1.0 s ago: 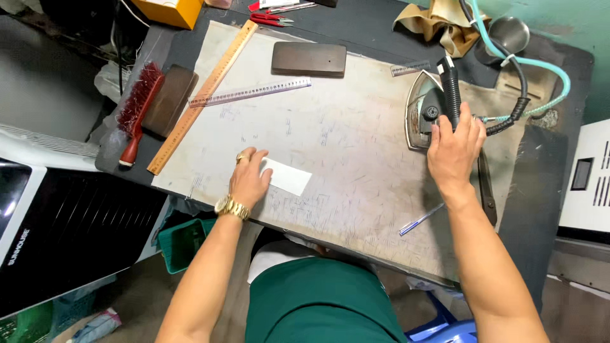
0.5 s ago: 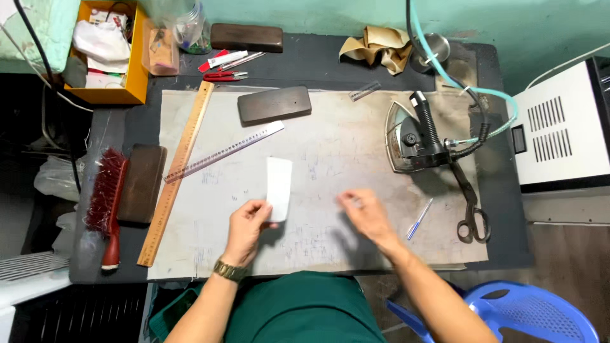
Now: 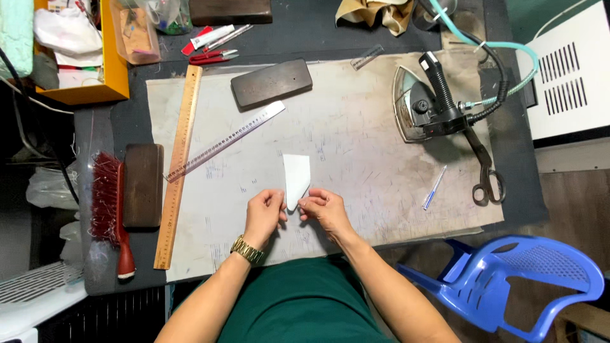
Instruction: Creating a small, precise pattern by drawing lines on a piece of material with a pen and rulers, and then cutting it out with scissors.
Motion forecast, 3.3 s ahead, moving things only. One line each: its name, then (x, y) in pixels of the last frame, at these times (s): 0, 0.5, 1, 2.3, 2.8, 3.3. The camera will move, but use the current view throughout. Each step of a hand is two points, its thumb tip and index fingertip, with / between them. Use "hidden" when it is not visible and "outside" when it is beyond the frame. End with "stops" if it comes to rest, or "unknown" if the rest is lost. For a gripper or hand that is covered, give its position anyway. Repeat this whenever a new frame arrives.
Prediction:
small white fabric piece: (296, 178) (302, 176) (297, 177) (311, 187) (326, 185) (329, 190)
small white fabric piece: hidden hidden hidden (257, 184) (302, 176) (312, 177)
left hand: (281, 191)/(285, 197) (297, 182)/(293, 183) (293, 192)/(293, 195) (233, 186)/(237, 189) (324, 193)/(316, 192) (368, 64)/(357, 57)
right hand: (301, 202)/(309, 191) (307, 190)/(314, 182) (302, 186)/(307, 183) (333, 195)/(337, 188) (334, 181)/(336, 178) (341, 185)/(341, 175)

